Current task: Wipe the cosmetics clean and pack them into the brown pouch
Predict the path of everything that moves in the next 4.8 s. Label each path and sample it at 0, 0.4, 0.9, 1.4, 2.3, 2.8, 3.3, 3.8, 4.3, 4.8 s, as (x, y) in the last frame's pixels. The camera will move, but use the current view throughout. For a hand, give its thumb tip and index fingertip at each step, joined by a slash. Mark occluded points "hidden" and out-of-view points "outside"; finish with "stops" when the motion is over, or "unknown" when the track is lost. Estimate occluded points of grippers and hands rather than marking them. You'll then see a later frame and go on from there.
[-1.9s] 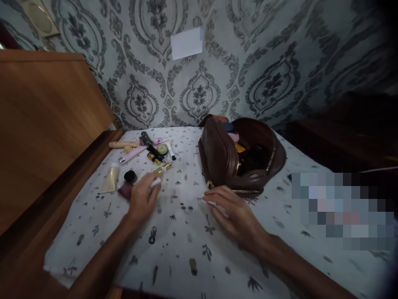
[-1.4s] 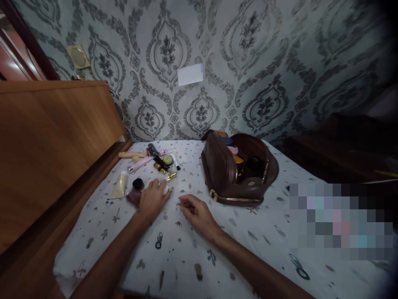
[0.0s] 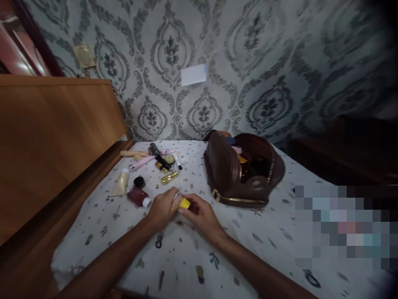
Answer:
white wipe: (176, 197) (174, 197) (141, 198) (142, 201) (167, 210) (162, 225) (170, 227) (170, 222) (178, 217) (177, 217)
small jar with yellow lid: (183, 203) (177, 205) (172, 201) (176, 202) stops
dark red bottle with white cap: (139, 197) (139, 197) (139, 202) (143, 198) (175, 220) (173, 215) (176, 213) (180, 216) (186, 208) (185, 214)
left hand: (179, 196)/(180, 198) (177, 196)/(177, 197) (135, 198)/(147, 191) (145, 205)/(150, 195) (169, 211)/(166, 211) (161, 188)/(167, 203) (170, 207)/(179, 198) (170, 211)/(171, 207) (177, 237)/(183, 214) (180, 218)/(179, 218)
right hand: (179, 209)/(179, 201) (178, 211)/(177, 200) (180, 214)/(175, 196) (181, 211)/(177, 199) (172, 235)/(168, 213) (172, 233)/(170, 208) (171, 228)/(173, 211) (178, 221)/(176, 199) (189, 199)/(186, 197) (189, 200)/(184, 199)

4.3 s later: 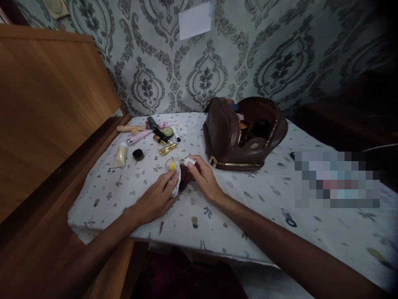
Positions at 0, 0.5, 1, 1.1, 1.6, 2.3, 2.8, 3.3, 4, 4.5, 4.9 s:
white wipe: (177, 179) (176, 179) (186, 181) (182, 184) (181, 173) (174, 187) (173, 176) (173, 185) (179, 186) (183, 189) (187, 194)
dark red bottle with white cap: (185, 173) (184, 177) (190, 173) (189, 174) (184, 179) (184, 177) (183, 181) (187, 182) (189, 190) (193, 192) (201, 193)
left hand: (176, 196)/(182, 176) (178, 178)/(177, 180) (187, 188)/(189, 169) (176, 191)/(186, 171) (171, 171)/(184, 166) (159, 192)/(176, 193) (167, 173)/(178, 169) (160, 190)/(177, 188) (170, 188)/(186, 186) (170, 190)/(188, 188) (175, 194)/(193, 197)
right hand: (187, 163)/(185, 162) (187, 164)/(183, 163) (189, 161)/(185, 162) (190, 161)/(185, 162) (188, 163)/(183, 162) (186, 164)/(183, 163) (186, 165)/(180, 161) (185, 167)/(185, 162) (192, 177)/(186, 170) (196, 178)/(191, 172) (208, 183)/(205, 174)

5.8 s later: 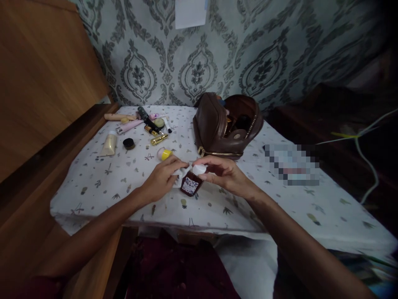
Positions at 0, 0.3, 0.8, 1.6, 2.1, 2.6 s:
white wipe: (180, 174) (179, 179) (179, 179) (173, 181) (180, 169) (171, 175)
dark red bottle with white cap: (192, 181) (194, 180) (192, 177) (185, 166) (182, 159) (180, 160)
left hand: (172, 175)/(188, 171) (172, 181)/(185, 180) (171, 180)/(188, 172) (158, 182)/(179, 177) (166, 171)/(186, 168) (159, 175)/(175, 173)
right hand: (199, 176)/(194, 164) (203, 174)/(199, 163) (199, 167)/(198, 162) (183, 148)/(188, 157) (181, 152)/(181, 151) (182, 153)/(186, 152)

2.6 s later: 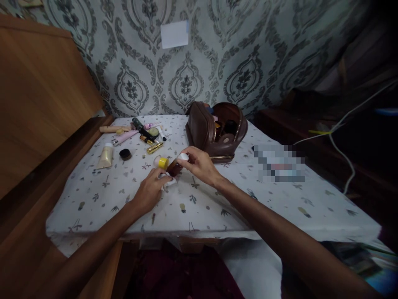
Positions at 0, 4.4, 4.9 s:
white wipe: (169, 182) hidden (178, 179)
dark red bottle with white cap: (176, 167) (224, 134) (224, 134)
right hand: (177, 160)/(181, 159) (234, 155)/(221, 146) (226, 157)/(216, 151)

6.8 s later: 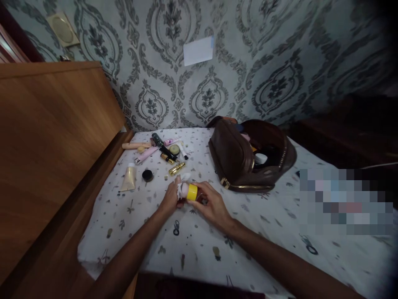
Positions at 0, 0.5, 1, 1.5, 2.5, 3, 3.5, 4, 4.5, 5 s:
white wipe: (182, 186) (181, 183) (183, 189) (190, 185) (192, 192) (190, 192) (194, 190) (192, 189) (193, 196) hidden
small jar with yellow lid: (190, 192) (193, 188) (198, 185) (197, 189) (195, 197) (195, 196) (196, 191) (197, 185) (198, 190) (338, 156)
left hand: (180, 175)/(184, 188) (185, 182)/(185, 182) (191, 187)/(188, 192) (196, 191)/(193, 182) (199, 196)/(196, 192) (193, 188)/(192, 193) (193, 195)/(199, 186) (191, 191)/(196, 178) (192, 192)/(196, 190) (245, 167)/(260, 158)
right hand: (188, 199)/(190, 185) (191, 193)/(193, 194) (193, 191)/(197, 183) (194, 196)/(197, 188) (197, 200)/(192, 194) (192, 203)/(191, 196) (194, 193)/(193, 192) (196, 194)/(197, 186) (194, 200)/(193, 181) (322, 165)/(317, 148)

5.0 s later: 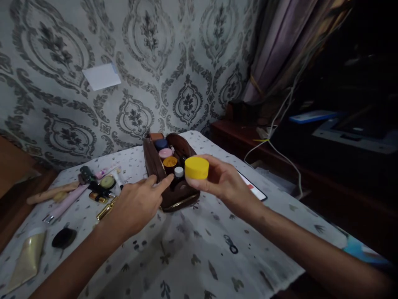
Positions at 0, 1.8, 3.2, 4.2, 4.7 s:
small jar with yellow lid: (197, 171) hidden (170, 182) hidden hidden
left hand: (155, 192)/(168, 177) (164, 239)/(173, 235) (159, 236)/(170, 231) stops
right hand: (188, 183)/(187, 165) (161, 183)/(167, 186) (181, 172)/(184, 176) (168, 181)/(169, 185) (168, 181)/(169, 182)

